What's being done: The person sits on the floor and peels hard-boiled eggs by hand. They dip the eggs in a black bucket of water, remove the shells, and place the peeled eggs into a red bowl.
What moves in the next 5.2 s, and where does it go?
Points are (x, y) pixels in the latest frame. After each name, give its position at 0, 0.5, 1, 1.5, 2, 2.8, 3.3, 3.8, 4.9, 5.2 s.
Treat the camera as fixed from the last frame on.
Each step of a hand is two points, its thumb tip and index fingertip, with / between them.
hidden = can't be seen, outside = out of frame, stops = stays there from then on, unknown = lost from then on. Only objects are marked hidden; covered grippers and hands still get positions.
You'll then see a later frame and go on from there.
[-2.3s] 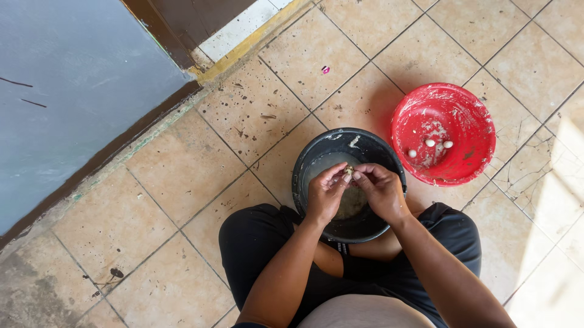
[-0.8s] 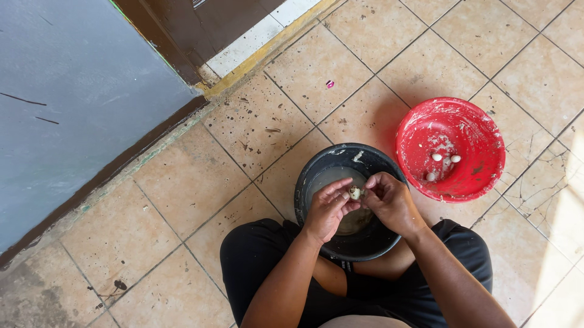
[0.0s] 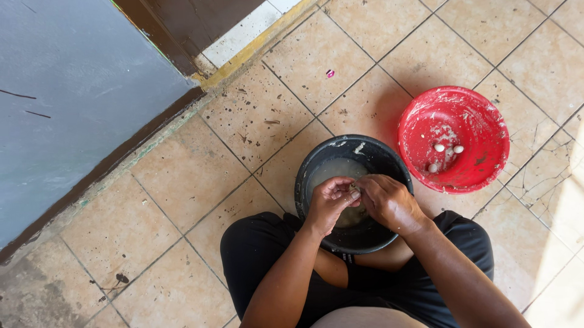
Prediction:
right hand: (362, 192)/(360, 182) (376, 176)/(375, 174) (362, 190)/(361, 185) (373, 182)/(371, 177) (363, 186)/(360, 179) (376, 178)/(372, 173) (360, 189)/(358, 183) (365, 190)/(366, 184) stops

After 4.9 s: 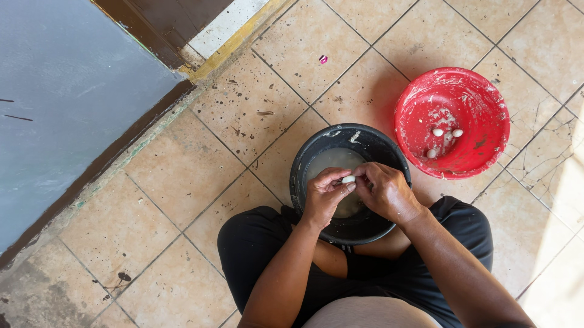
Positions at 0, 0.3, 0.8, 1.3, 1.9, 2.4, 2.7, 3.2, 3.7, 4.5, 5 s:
small quail egg: (349, 179) (351, 177) (345, 178) (341, 173) (349, 178) (345, 181) (346, 175) (431, 150) (452, 143) stops
left hand: (353, 186)/(352, 173) (346, 182)/(348, 165) (344, 179)/(348, 167) (341, 176)/(336, 166) (345, 182)/(346, 170) (348, 185)/(347, 173) (349, 181)/(346, 159) (319, 169)/(320, 163) (316, 166)/(319, 162) (346, 179)/(346, 167) (322, 170)/(327, 167)
right hand: (357, 181)/(358, 175) (360, 177)/(360, 173) (366, 178)/(365, 175) (348, 181)/(347, 169) (365, 169)/(362, 164) (355, 180)/(354, 176) (365, 174)/(358, 166) (441, 144)/(432, 143) (323, 192)/(321, 190) (350, 177)/(343, 171) (329, 227)/(324, 224)

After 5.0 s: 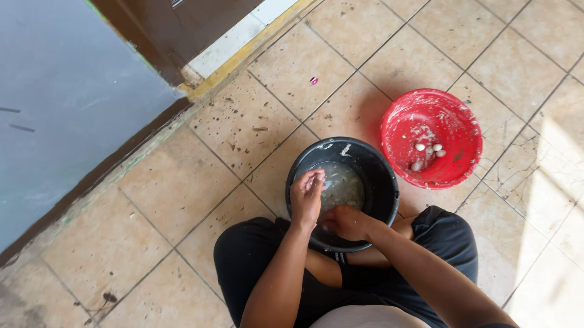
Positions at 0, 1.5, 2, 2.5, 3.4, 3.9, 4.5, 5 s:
left hand: (321, 174)/(325, 172) (339, 182)/(343, 174) (336, 182)/(341, 173) (341, 186)/(344, 177) (344, 187)/(340, 178) (337, 182)/(340, 175) (337, 180)/(341, 177) (345, 189)/(345, 183)
right hand: (327, 230)/(322, 227) (352, 178)/(353, 174) (361, 174)/(358, 170) (351, 183)/(351, 178) (350, 181)/(349, 173) (353, 180)/(352, 177) (351, 184)/(348, 177) (351, 190)/(348, 180)

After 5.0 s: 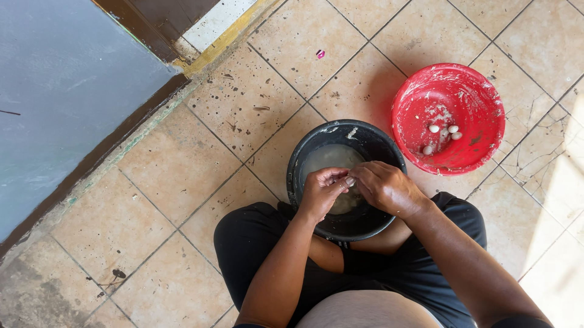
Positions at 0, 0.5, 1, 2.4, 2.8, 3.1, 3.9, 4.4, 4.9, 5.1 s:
small quail egg: (349, 181) (351, 179) (349, 177) (347, 172) (348, 174) (349, 174) (352, 176) (349, 177) (343, 176) (341, 171)
left hand: (351, 179)/(351, 172) (346, 177)/(353, 169) (347, 177)/(350, 169) (340, 173)/(344, 165) (343, 175)/(346, 167) (344, 176)/(347, 168) (344, 172)/(348, 166) (348, 179)/(351, 167) (341, 178)/(347, 167) (339, 174)/(342, 162)
right hand: (357, 182)/(354, 172) (362, 170)/(360, 168) (358, 176)/(356, 170) (356, 178)/(351, 172) (360, 177)/(357, 170) (359, 175)/(356, 169) (358, 175)/(361, 172) (361, 175)/(365, 172) (372, 166)/(376, 162) (356, 184)/(357, 178)

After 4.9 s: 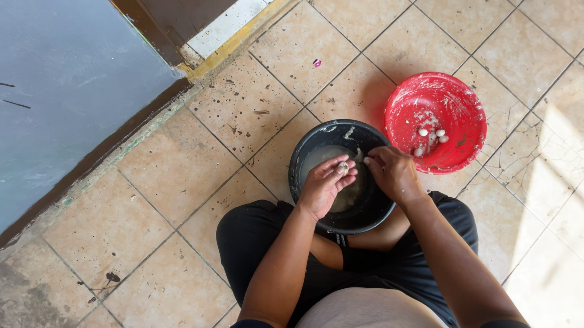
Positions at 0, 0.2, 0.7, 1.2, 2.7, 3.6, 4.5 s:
small quail egg: (342, 168) (341, 163) (346, 166) (349, 169) (348, 175) (346, 174) (411, 146)
left hand: (341, 169)/(346, 159) (339, 165)/(341, 154) (336, 163)/(340, 162) (340, 165)/(342, 163) (346, 171)/(353, 158) (349, 173)/(352, 163) (325, 154)/(326, 149)
right hand: (369, 157)/(373, 152) (355, 173)/(357, 167) (354, 171)/(352, 162) (356, 164)/(357, 162) (371, 154)/(370, 151) (358, 164)/(358, 160) (432, 142)/(427, 139)

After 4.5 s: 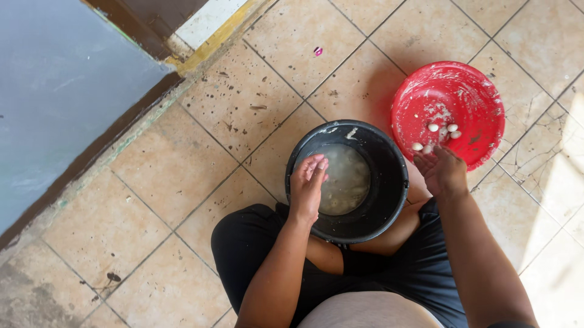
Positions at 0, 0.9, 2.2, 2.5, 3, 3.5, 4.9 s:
small quail egg: (417, 147) (421, 120) stops
left hand: (323, 163)/(324, 157) (319, 165)/(322, 161) (343, 193)/(341, 186) (346, 194)/(343, 187) (339, 192)/(346, 183) (336, 193)/(339, 183) (340, 198)/(345, 188)
right hand: (439, 147)/(434, 143) (351, 184)/(347, 177) (349, 195)/(348, 189) (350, 193)/(353, 187) (353, 188)/(353, 184) (365, 182)/(366, 176) (361, 189)/(360, 187)

